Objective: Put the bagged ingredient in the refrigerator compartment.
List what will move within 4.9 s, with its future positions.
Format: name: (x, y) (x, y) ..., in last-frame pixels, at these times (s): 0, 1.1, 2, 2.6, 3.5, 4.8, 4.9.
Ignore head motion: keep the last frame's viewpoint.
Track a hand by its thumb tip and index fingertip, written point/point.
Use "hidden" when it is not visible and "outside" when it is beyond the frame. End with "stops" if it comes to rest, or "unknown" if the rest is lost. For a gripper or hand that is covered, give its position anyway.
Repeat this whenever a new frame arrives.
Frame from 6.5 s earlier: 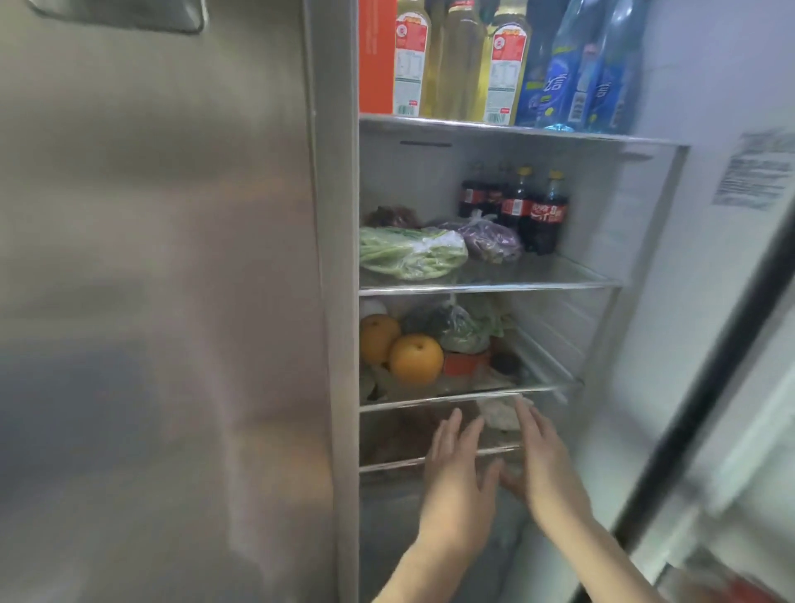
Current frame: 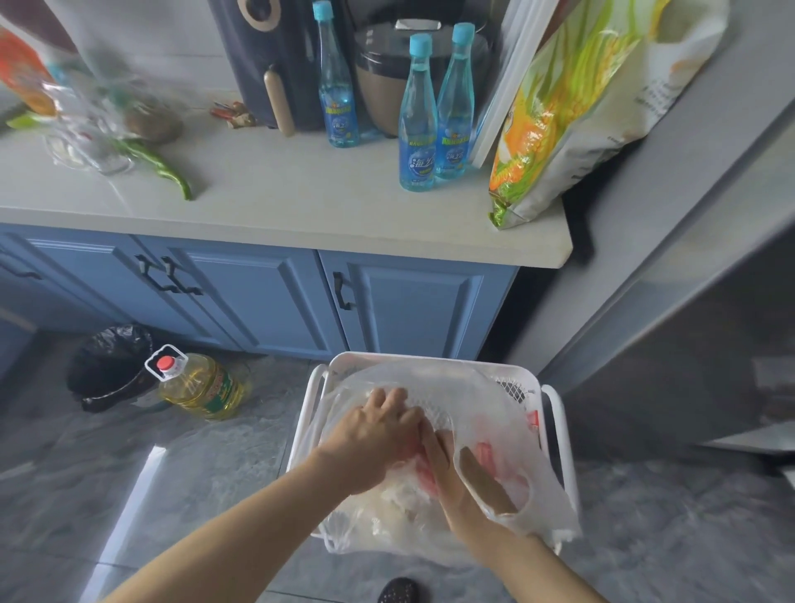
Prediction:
small bag of red tomatoes: (420, 463) outside outside outside outside outside outside
left hand: (395, 441)/(418, 410) outside outside outside outside outside outside

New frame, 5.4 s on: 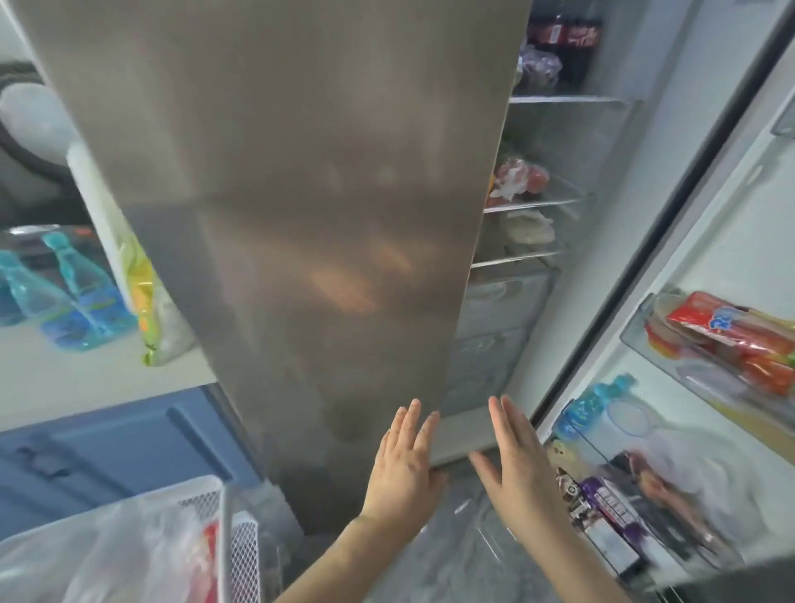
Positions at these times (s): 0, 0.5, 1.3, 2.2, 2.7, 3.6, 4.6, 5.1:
large translucent plastic shopping bag: (118, 559) (118, 559) (118, 559) (118, 559) (118, 559) (69, 544) outside outside
left hand: (440, 462)/(433, 402) outside/(180, 552) outside/(24, 600) outside outside outside/(9, 544) outside outside
right hand: (470, 454)/(495, 398) outside/(251, 544) outside/(42, 588) unknown

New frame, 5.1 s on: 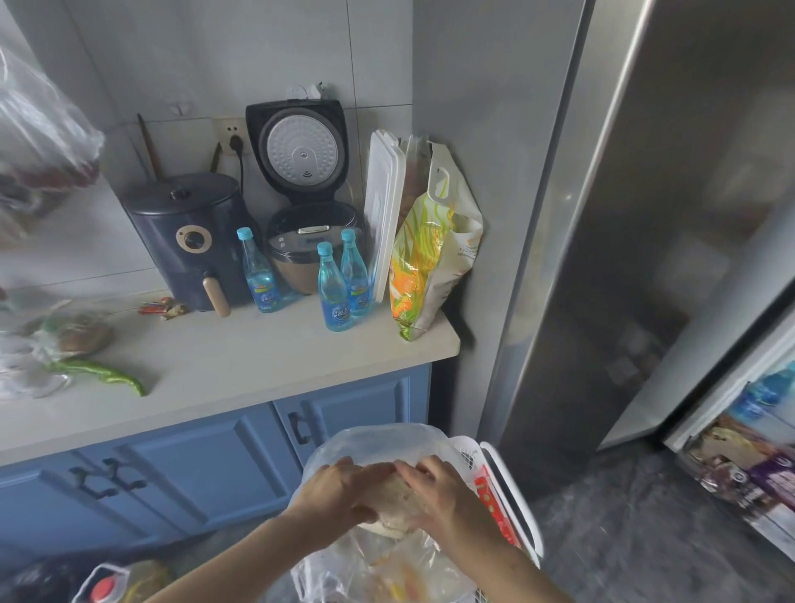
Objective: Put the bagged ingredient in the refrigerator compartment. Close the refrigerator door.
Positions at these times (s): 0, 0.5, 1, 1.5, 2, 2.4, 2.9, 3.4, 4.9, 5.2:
bag of pale noodles: (391, 501) (429, 461) (738, 392) outside outside outside (778, 72) (755, 84) (747, 83) (747, 83)
left hand: (376, 511)/(404, 457) (410, 468)/(441, 421) (718, 387)/(778, 341) outside outside outside outside outside/(787, 53) outside outside
right hand: (405, 515)/(391, 459) (447, 478)/(436, 419) (793, 404)/(765, 336) outside outside outside outside outside/(772, 59) outside outside

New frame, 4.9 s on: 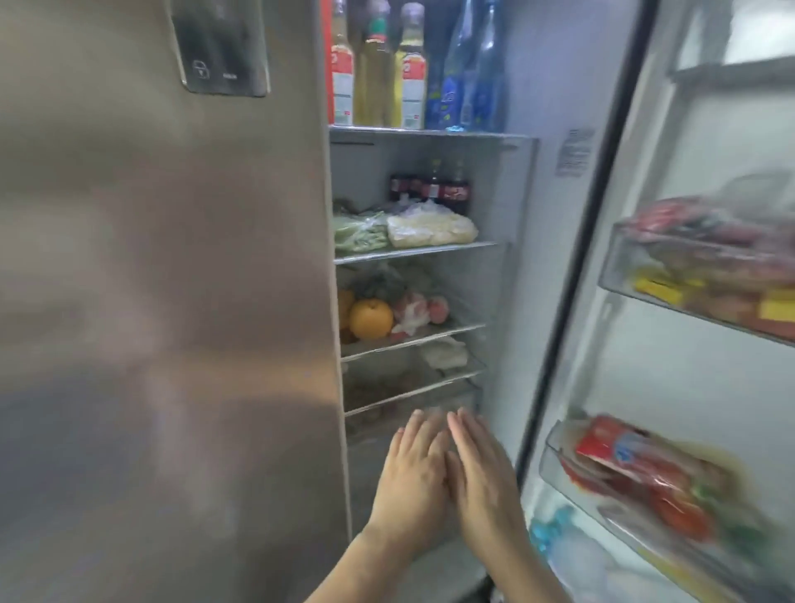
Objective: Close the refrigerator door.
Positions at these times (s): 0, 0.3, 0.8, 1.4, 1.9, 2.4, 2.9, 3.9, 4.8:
right refrigerator door: (689, 361) (689, 361) (689, 361) (689, 361) (754, 309) (730, 320) (732, 371) (483, 267) (506, 271)
left hand: (446, 469)/(450, 426) (579, 537)/(582, 473) outside outside outside outside outside (577, 68)/(543, 25) (363, 122)/(374, 60)
right hand: (451, 446)/(450, 416) (600, 499)/(590, 456) outside outside outside outside outside (469, 253)/(517, 122) (298, 230)/(332, 154)

